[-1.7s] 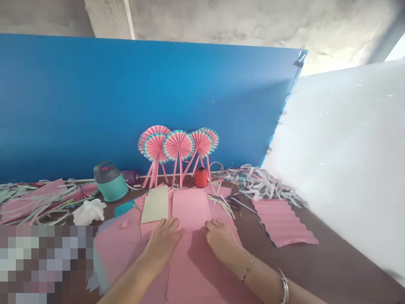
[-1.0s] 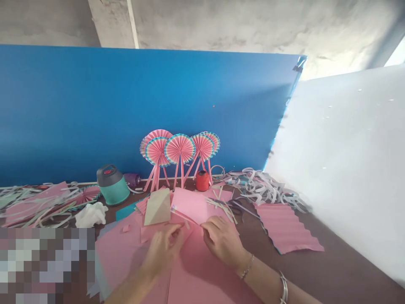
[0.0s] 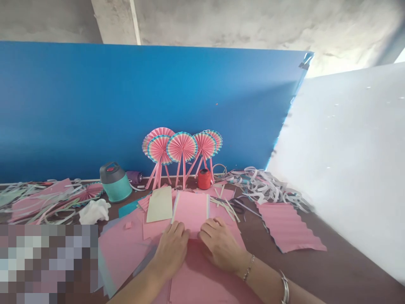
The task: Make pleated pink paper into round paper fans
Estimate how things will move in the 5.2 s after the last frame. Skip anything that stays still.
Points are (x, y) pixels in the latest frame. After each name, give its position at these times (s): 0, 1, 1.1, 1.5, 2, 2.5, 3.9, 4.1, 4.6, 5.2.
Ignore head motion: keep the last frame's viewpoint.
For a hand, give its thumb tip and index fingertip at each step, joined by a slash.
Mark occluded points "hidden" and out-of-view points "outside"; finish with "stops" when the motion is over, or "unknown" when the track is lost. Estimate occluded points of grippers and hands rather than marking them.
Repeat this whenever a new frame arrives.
pink paper sheet with striped edges: (191, 215) (191, 213) (191, 212) (191, 212) (192, 211) (192, 211) (186, 205) (179, 205) (193, 218) (192, 216)
left hand: (181, 240)/(188, 238) (178, 230)/(180, 236) (177, 229)/(179, 235) (177, 230)/(180, 234) (176, 230)/(191, 228) (176, 230)/(188, 238) (185, 224)/(184, 234) (171, 220)/(178, 215) (184, 240)/(190, 241) (184, 240)/(192, 239)
right hand: (203, 243)/(202, 242) (211, 227)/(207, 231) (211, 227)/(206, 230) (212, 228)/(208, 230) (213, 230)/(205, 226) (210, 240)/(209, 240) (197, 238)/(194, 239) (201, 252)/(188, 247) (206, 236)/(206, 241) (211, 239)/(207, 238)

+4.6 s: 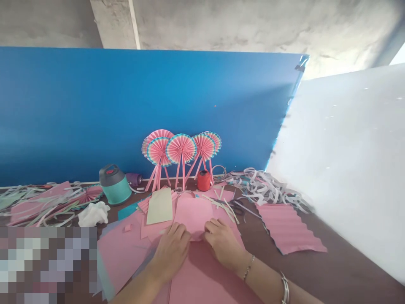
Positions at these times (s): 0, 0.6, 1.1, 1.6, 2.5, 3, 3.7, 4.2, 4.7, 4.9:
pink paper sheet with striped edges: (192, 220) (192, 218) (191, 218) (191, 218) (191, 218) (191, 218) (191, 217) (192, 217) (190, 213) (190, 207)
left hand: (184, 242)/(189, 244) (183, 243)/(192, 241) (180, 234)/(186, 241) (176, 232)/(181, 236) (177, 232)/(181, 237) (177, 233)/(182, 237) (176, 239)/(197, 234) (166, 237)/(175, 248) (158, 228)/(166, 231) (168, 224)/(174, 226)
right hand: (206, 239)/(206, 243) (211, 241)/(207, 240) (210, 230)/(205, 235) (212, 227)/(209, 231) (211, 229)/(211, 231) (211, 229)/(210, 231) (212, 231)/(204, 229) (211, 237)/(211, 240) (214, 223)/(208, 225) (213, 222)/(205, 221)

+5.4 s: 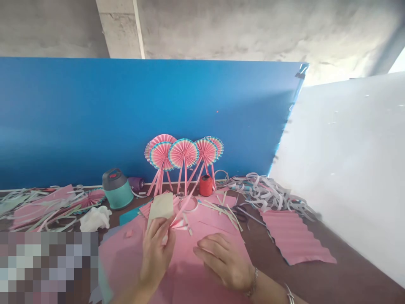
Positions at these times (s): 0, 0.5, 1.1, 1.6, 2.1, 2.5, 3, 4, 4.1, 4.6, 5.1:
pink paper sheet with striped edges: (182, 213) (193, 227) (194, 229) (194, 226) (193, 226) (193, 226) (194, 227) (179, 207) (182, 212) (194, 233) (194, 232)
left hand: (171, 228)/(178, 223) (185, 247)/(191, 252) (182, 243)/(186, 249) (179, 239)/(183, 244) (180, 239)/(184, 245) (182, 243)/(196, 243) (168, 245)/(179, 255) (171, 227)/(177, 227) (172, 231)/(180, 220) (183, 248)/(188, 254) (179, 240)/(185, 245)
right hand: (205, 261)/(191, 252) (209, 247)/(207, 251) (212, 240)/(208, 244) (214, 238)/(211, 241) (214, 239)/(211, 242) (213, 244)/(203, 242) (215, 246)/(214, 247) (207, 256)/(193, 249) (207, 261)/(193, 254) (211, 250)/(208, 253) (215, 242)/(207, 245)

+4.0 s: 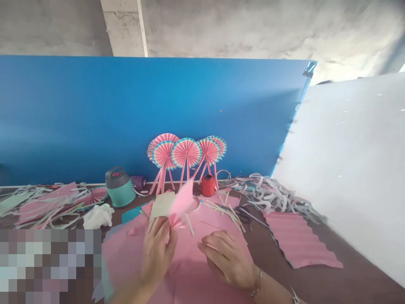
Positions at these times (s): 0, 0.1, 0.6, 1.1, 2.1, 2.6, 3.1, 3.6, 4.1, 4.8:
pink paper sheet with striped edges: (182, 206) (185, 211) (196, 233) (196, 231) (196, 230) (195, 230) (196, 229) (193, 225) (190, 215) (195, 232)
left hand: (174, 227)/(179, 226) (174, 231)/(182, 220) (185, 248)/(190, 254) (181, 240)/(187, 245) (180, 238)/(187, 241) (180, 239)/(188, 242) (175, 243)/(190, 250) (161, 229)/(168, 233) (187, 233)/(188, 239) (187, 249)/(192, 253)
right hand: (209, 256)/(195, 249) (210, 262)/(195, 254) (213, 251)/(210, 253) (217, 242)/(209, 245) (214, 237)/(210, 237) (215, 238)/(209, 238) (215, 243)/(207, 246) (217, 237)/(209, 237) (204, 248)/(197, 245) (213, 250)/(208, 251)

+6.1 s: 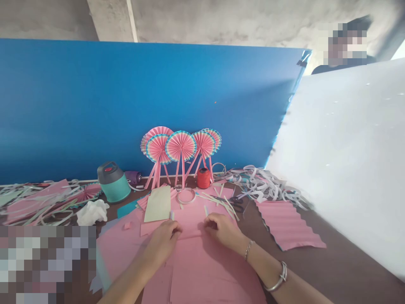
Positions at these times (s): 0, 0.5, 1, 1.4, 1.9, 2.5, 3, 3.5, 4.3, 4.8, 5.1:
pink paper sheet with striped edges: (190, 223) (190, 223) (191, 223) (187, 217) (190, 206) (192, 223) stops
left hand: (177, 232)/(182, 236) (179, 233)/(186, 237) (169, 234)/(175, 248) (154, 221)/(159, 214) (187, 227)/(188, 229) (186, 233)/(194, 229) (181, 235)/(187, 242) (179, 234)/(185, 239) (176, 231)/(184, 236) (180, 237)/(195, 238) (165, 239)/(178, 248)
right hand: (209, 229)/(205, 230) (211, 230)/(203, 229) (214, 237)/(212, 239) (213, 227)/(208, 226) (200, 239)/(194, 238) (203, 231)/(200, 234) (210, 237)/(201, 236) (212, 236)/(206, 236) (211, 228)/(203, 233) (208, 234)/(198, 235) (214, 234)/(208, 239)

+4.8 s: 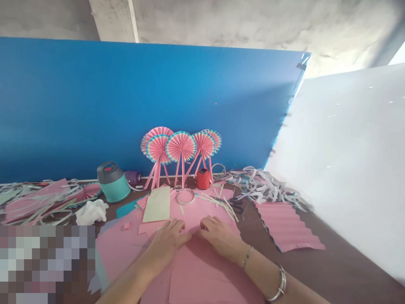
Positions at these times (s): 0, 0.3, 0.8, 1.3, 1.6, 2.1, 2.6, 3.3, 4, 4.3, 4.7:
pink paper sheet with striped edges: (191, 226) (191, 226) (187, 224) (186, 208) (190, 207) (192, 225) stops
left hand: (180, 238)/(194, 239) (165, 239)/(177, 248) (158, 224)/(164, 228) (189, 231)/(189, 228) (182, 225)/(184, 226) (184, 234)/(190, 235) (178, 238)/(185, 244) (176, 229)/(183, 235) (176, 228)/(183, 233) (176, 229)/(183, 235) (178, 234)/(193, 231)
right hand: (207, 235)/(197, 235) (214, 234)/(207, 239) (212, 229)/(205, 229) (204, 235)/(199, 237) (198, 244)/(190, 240) (202, 233)/(195, 232) (210, 239)/(202, 239) (207, 227)/(203, 233) (208, 228)/(204, 228) (209, 229)/(204, 231) (208, 233)/(200, 234)

